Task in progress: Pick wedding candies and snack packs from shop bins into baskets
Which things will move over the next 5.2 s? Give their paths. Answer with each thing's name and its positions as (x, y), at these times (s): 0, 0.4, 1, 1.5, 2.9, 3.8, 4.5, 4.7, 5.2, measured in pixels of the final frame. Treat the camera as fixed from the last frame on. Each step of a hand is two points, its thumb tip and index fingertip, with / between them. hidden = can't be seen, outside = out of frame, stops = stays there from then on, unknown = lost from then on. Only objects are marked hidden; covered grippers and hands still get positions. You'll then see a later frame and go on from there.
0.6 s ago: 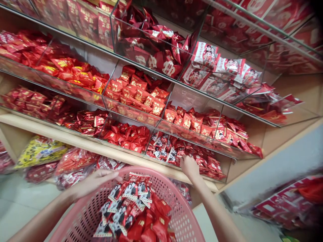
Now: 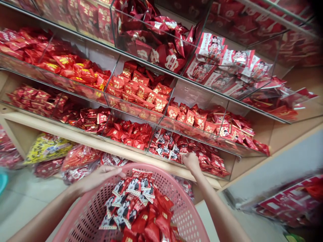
pink perforated plastic basket: (134, 214) (134, 215) (133, 217) (133, 222) (132, 220) (132, 209) (131, 213) (128, 217) (129, 220)
red and white bride-and-groom candy packet: hidden hidden (180, 153) (159, 184) (149, 195) hidden hidden hidden hidden
red and white bride-and-groom candy packet: hidden hidden hidden hidden hidden hidden (163, 156) (157, 166) (149, 197)
right hand: (184, 156)/(183, 160) (182, 155)/(182, 160) (182, 151)/(181, 151) (167, 178)/(166, 183) (147, 195)/(149, 197) unknown

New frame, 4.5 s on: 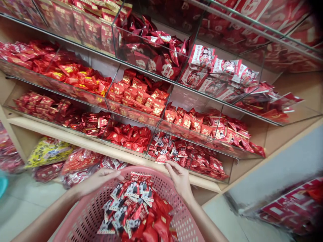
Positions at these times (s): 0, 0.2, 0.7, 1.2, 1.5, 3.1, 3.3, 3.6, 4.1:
pink perforated plastic basket: (129, 215) (127, 219) (127, 222) (128, 224) (129, 224) (132, 203) (130, 205) (131, 204) (133, 202)
red and white bride-and-groom candy packet: (161, 159) (155, 168) (147, 198) (145, 199) (139, 207) hidden hidden hidden hidden
right hand: (167, 165)/(164, 162) (161, 174)/(160, 173) (148, 188)/(150, 187) (145, 189)/(149, 191) (142, 198)/(146, 197) unknown

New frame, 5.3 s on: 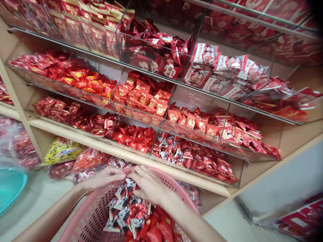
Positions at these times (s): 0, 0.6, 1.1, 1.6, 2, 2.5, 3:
red and white bride-and-groom candy packet: (130, 184) (126, 185) (127, 183) (131, 180) (133, 179) (141, 177) (150, 185)
left hand: (125, 177)/(128, 182) (124, 179)/(121, 184) (124, 178)/(121, 185) (122, 178)/(121, 184) (122, 181)/(121, 186) (123, 177)/(123, 184) (123, 177)/(124, 183)
right hand: (134, 192)/(128, 181) (127, 194)/(127, 166) (130, 190)/(134, 168) (137, 170)/(137, 169) (138, 171)/(142, 167) (148, 168)/(151, 163) (152, 178)/(153, 175)

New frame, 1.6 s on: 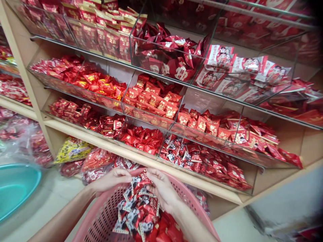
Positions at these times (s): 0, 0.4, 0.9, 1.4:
red and white bride-and-groom candy packet: (141, 182) (142, 181) (151, 179) (159, 187)
right hand: (147, 172)/(147, 171) (148, 173)/(151, 169) (158, 170)/(160, 166) (162, 180)/(162, 177)

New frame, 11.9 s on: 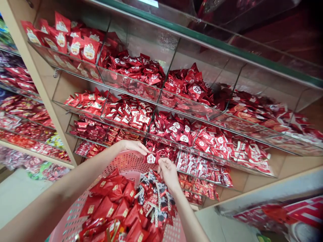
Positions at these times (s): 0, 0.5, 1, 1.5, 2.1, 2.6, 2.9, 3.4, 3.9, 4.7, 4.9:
dark red candy packet with white emblem: (152, 159) (151, 159) (150, 158) (148, 159) (137, 169) (131, 175) (129, 177) stops
left hand: (146, 156)/(152, 155) (146, 155)/(147, 156) (145, 153)/(146, 155) (144, 154)/(144, 154) (147, 153)/(149, 156) (147, 154)/(149, 157) (144, 153)/(150, 150) (143, 158)/(143, 158) (142, 159)/(139, 158) stops
right hand: (159, 159)/(159, 162) (159, 156)/(159, 161) (159, 154)/(159, 160) (158, 155)/(158, 161) (143, 163)/(142, 168) (138, 168)/(137, 173) (154, 161)/(150, 164) (174, 158)/(171, 162) (168, 153)/(168, 149) (166, 153)/(165, 149) (167, 155)/(165, 153)

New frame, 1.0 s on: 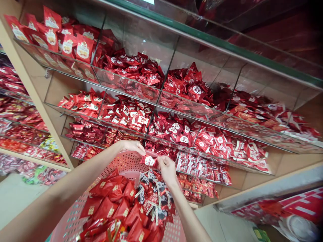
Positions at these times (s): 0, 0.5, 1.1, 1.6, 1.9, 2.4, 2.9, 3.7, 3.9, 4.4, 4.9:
pink perforated plastic basket: (120, 203) (119, 209) (121, 213) (119, 213) (116, 210) (120, 211) (121, 209) (121, 209) (121, 209) (121, 209) (119, 209)
dark red candy packet with white emblem: (150, 161) (148, 161) (137, 173) (130, 178) (129, 181) stops
dark red candy packet with white emblem: hidden hidden hidden hidden hidden hidden hidden hidden hidden (167, 161) (152, 168)
left hand: (145, 156)/(145, 157) (143, 156)/(144, 157) (147, 155)/(148, 158) (146, 157)/(148, 160) (143, 156)/(150, 152) (143, 161)/(143, 160) (142, 162)/(139, 160) (143, 160)/(138, 160) stops
right hand: (159, 157)/(159, 163) (158, 157)/(158, 163) (143, 166)/(142, 171) (137, 171)/(136, 176) (154, 163)/(150, 167) (174, 159)/(171, 163) (168, 154)/(167, 150) (165, 154)/(165, 150) (167, 156)/(164, 154) (168, 157)/(165, 160) (160, 171)/(159, 175)

